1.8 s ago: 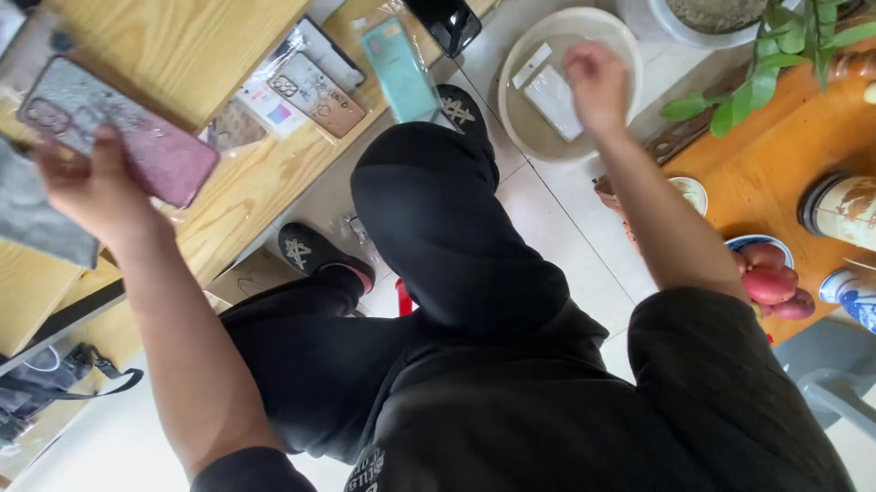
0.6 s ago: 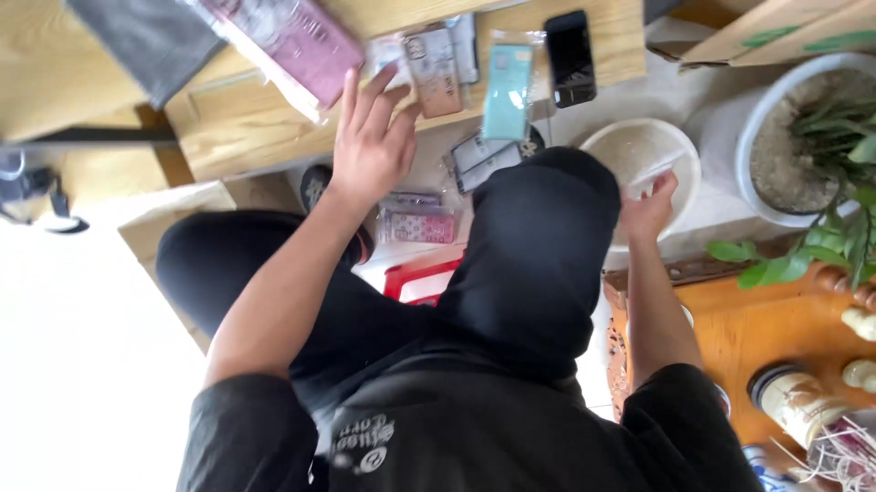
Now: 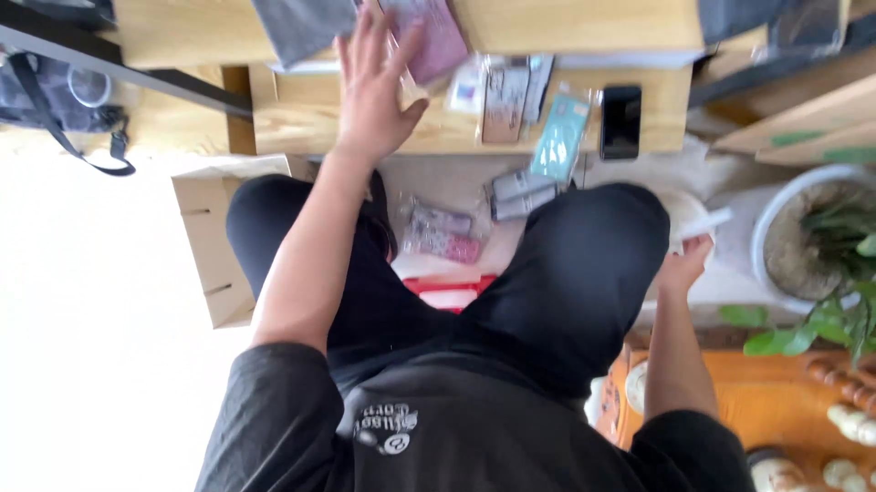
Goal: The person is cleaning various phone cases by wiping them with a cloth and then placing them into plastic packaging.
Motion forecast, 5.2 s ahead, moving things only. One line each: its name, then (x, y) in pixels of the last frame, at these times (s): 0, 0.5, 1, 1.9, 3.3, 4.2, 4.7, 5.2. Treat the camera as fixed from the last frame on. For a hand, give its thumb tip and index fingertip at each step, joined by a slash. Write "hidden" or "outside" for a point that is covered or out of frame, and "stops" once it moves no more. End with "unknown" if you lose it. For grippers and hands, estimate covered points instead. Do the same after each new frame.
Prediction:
clear SM A71 case in packaging: (695, 228) (719, 234) (673, 257) (598, 138) (419, 114) (329, 53) (414, 198) (282, 54)
gray cleaning cloth: (304, 25) (282, 5) (284, 32) hidden (526, 63) (370, 161) (415, 77) (428, 176)
left hand: (425, 104)/(420, 25) (294, 68)/(308, 19) (216, 37)/(226, 27) unknown
right hand: (694, 238)/(696, 227) (696, 244)/(705, 235) (674, 265)/(679, 267) (622, 158)/(628, 136) (494, 110)/(502, 89) (370, 234)/(346, 188) (400, 143)/(394, 86) (468, 158)/(436, 161)

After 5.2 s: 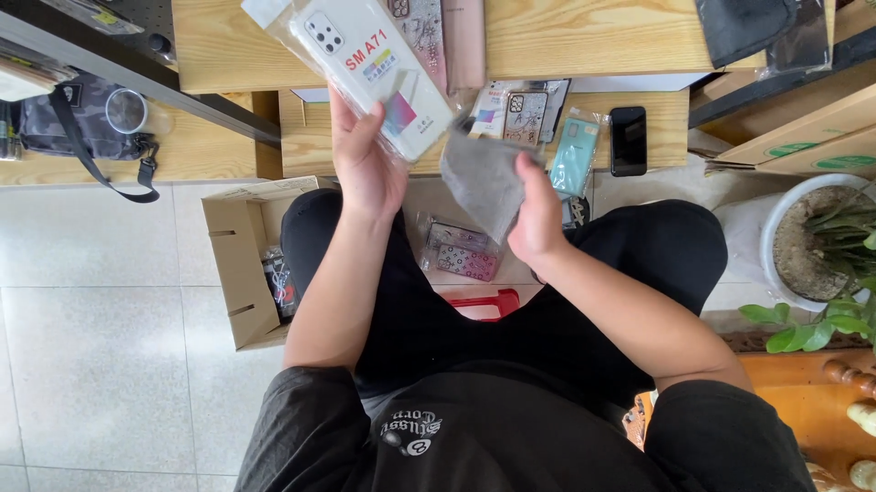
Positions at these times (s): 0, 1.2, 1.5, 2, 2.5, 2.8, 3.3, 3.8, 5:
pink glitter phone case: (426, 34) (426, 34) (426, 34) (426, 34) (426, 34) (426, 34) (426, 34) (426, 34) (411, 22)
clear SM A71 case in packaging: (367, 68) (441, 109) (438, 93) (436, 119) (419, 106) (464, 86) (524, 195) (575, 22) (586, 51)
gray cleaning cloth: (483, 180) (520, 168) (516, 168) (514, 175) (476, 161) (459, 164) (569, 86) (685, 64) (610, 99)
left hand: (383, 106)/(353, 52) (494, 148)/(477, 144) (486, 148)/(471, 139) (489, 150)/(472, 131) (392, 110)/(425, 87) (421, 126)/(474, 113) (515, 205)/(527, 153) (612, 19)/outside (437, 76)/(402, 29)
right hand: (523, 161)/(490, 167) (507, 127)/(502, 142) (500, 132)/(504, 130) (498, 137)/(501, 142) (463, 193)/(455, 174) (444, 228)/(432, 165) (614, 81)/(577, 78) (776, 50)/(717, 38) (687, 70)/(638, 57)

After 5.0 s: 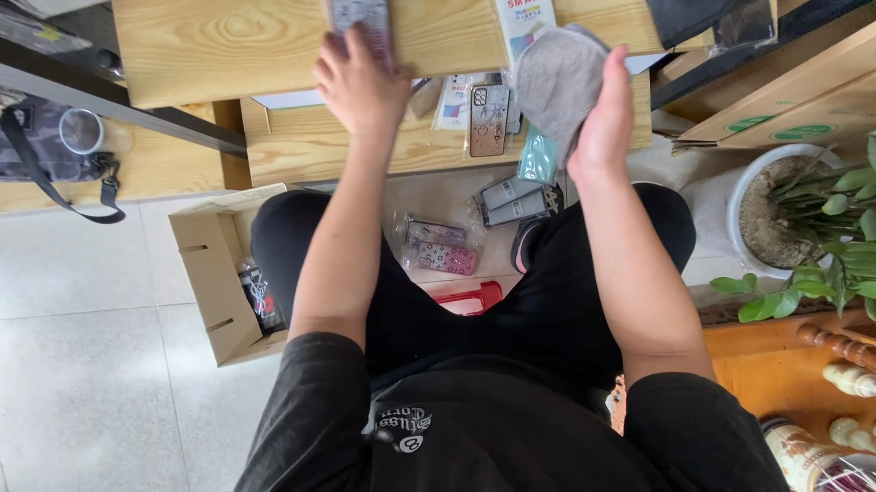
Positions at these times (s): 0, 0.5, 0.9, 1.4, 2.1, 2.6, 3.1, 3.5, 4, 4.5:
pink glitter phone case: (360, 21) (312, 45) stops
gray cleaning cloth: (558, 85) (631, 83) (638, 80) (621, 69) (632, 61) (630, 78) (620, 78) (623, 74) (627, 66) (530, 90)
purple patterned case in wrapper: (424, 96) (424, 96) (416, 96) (486, 127) (492, 129) (454, 133) (462, 107) (479, 118) (496, 171) (444, 123)
left hand: (393, 74)/(352, 28) (430, 129)/(422, 120) (414, 110)/(402, 103) (475, 128)/(475, 117) (487, 123)/(483, 125) (447, 131)/(440, 139) (453, 134)/(449, 128) (466, 148)/(467, 138) (491, 166)/(493, 149) (425, 124)/(435, 95)
right hand: (626, 51)/(582, 41) (713, 59)/(682, 41) (714, 54)/(674, 46) (705, 43)/(656, 26) (716, 35)/(665, 21) (714, 52)/(671, 38) (708, 53)/(664, 38) (711, 54)/(667, 41) (715, 40)/(656, 27) (562, 73)/(534, 73)

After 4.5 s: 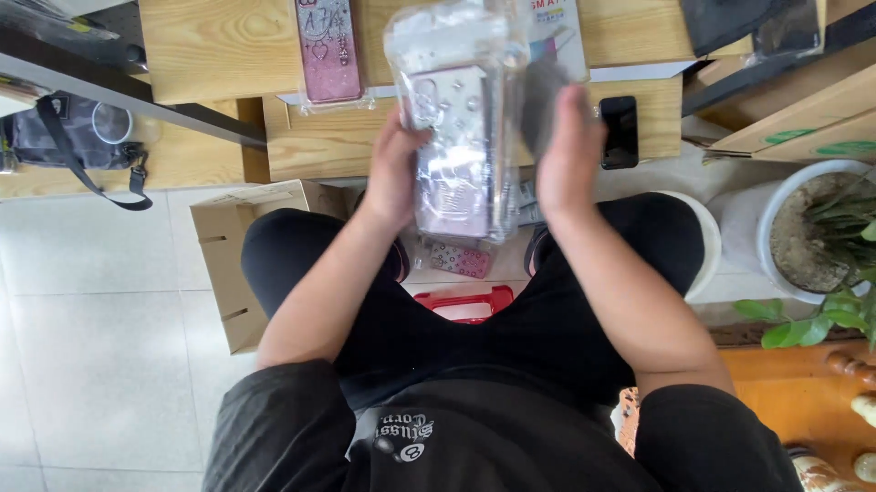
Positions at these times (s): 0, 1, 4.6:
gray cleaning cloth: (545, 102) (514, 121) (599, 116)
purple patterned case in wrapper: (452, 137) (321, 41) hidden
bunch of blue and black-edged packaged cases: (531, 202) (531, 202) (463, 173)
left hand: (433, 135)/(445, 105) (312, 24)/outside (437, 176)/(460, 140)
right hand: (579, 88)/(550, 84) (573, 95)/(535, 82) (658, 71)/(641, 68)

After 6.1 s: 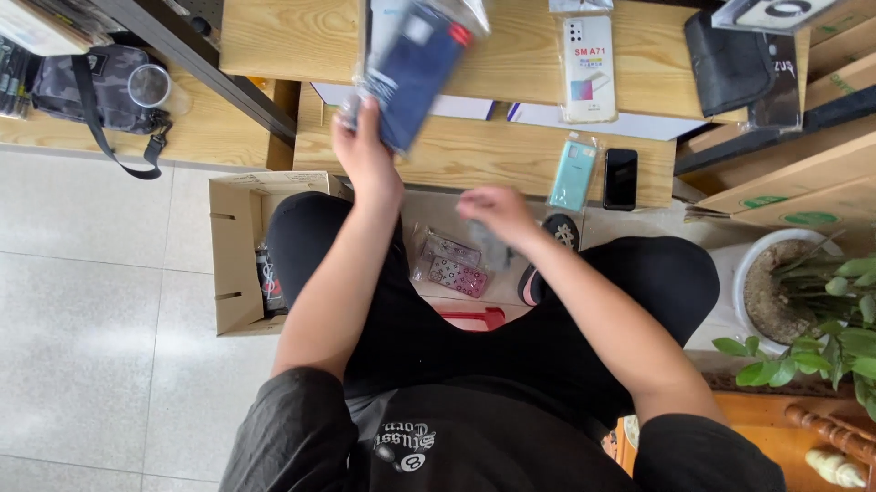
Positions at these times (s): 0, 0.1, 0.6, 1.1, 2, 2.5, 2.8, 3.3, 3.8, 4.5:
gray cleaning cloth: (490, 243) (484, 258) (530, 229) (544, 210) (528, 221) (526, 211) (526, 216) (525, 227) (414, 151) (508, 237)
turquoise phone case in wrapper: (574, 172) (574, 172) (576, 168) (569, 173) (519, 138) (522, 129) (522, 134) (513, 139) (419, 70) outside
bunch of blue and black-edged packaged cases: (411, 71) (393, 45) (392, 58) hidden hidden hidden hidden (385, 80) stops
pink patterned cases in wrappers: (454, 267) (454, 267) (454, 267) (454, 267) (449, 258) (462, 239) (460, 234) (464, 245) (442, 252) (457, 201)
left hand: (372, 100)/(367, 96) (357, 64)/(351, 69) (384, 74)/(356, 56) (456, 153)/(467, 151) (467, 252)/(465, 254) (461, 237)/(468, 236) (464, 233)/(467, 222) (468, 250)/(475, 242) (465, 262)/(474, 265) (426, 198)/(443, 196)
right hand: (464, 201)/(463, 196) (457, 227)/(459, 225) (549, 204)/(560, 216) (569, 186)/(558, 193) (541, 184)/(544, 185) (540, 174)/(543, 174) (539, 179)/(543, 178) (534, 191)/(538, 190) (415, 86)/(419, 105) (457, 216)/(460, 204)

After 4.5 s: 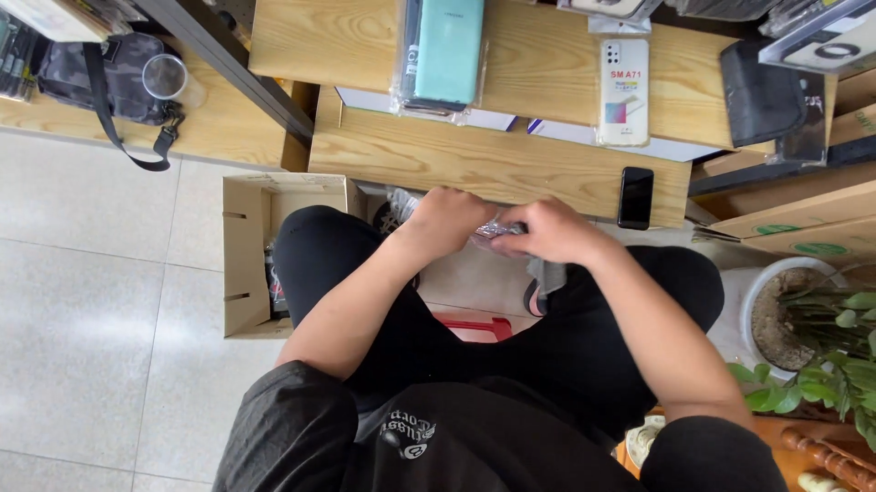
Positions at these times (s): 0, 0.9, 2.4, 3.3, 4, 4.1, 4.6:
gray cleaning cloth: (547, 271) (535, 233) (573, 151) (566, 190) (566, 164) (565, 157) (549, 180)
pink patterned cases in wrappers: (493, 228) (473, 119) (450, 55) stops
left hand: (458, 222)/(476, 220) (462, 157)/(440, 122) (527, 167)/(511, 111) (548, 185)/(532, 175) (546, 150)/(535, 136) (541, 152)/(522, 117) (528, 170)/(523, 141)
right hand: (496, 247)/(497, 233) (539, 169)/(527, 171) (582, 136)/(589, 94) (617, 204)/(645, 184) (619, 150)/(640, 153) (623, 152)/(647, 153) (596, 184)/(611, 139)

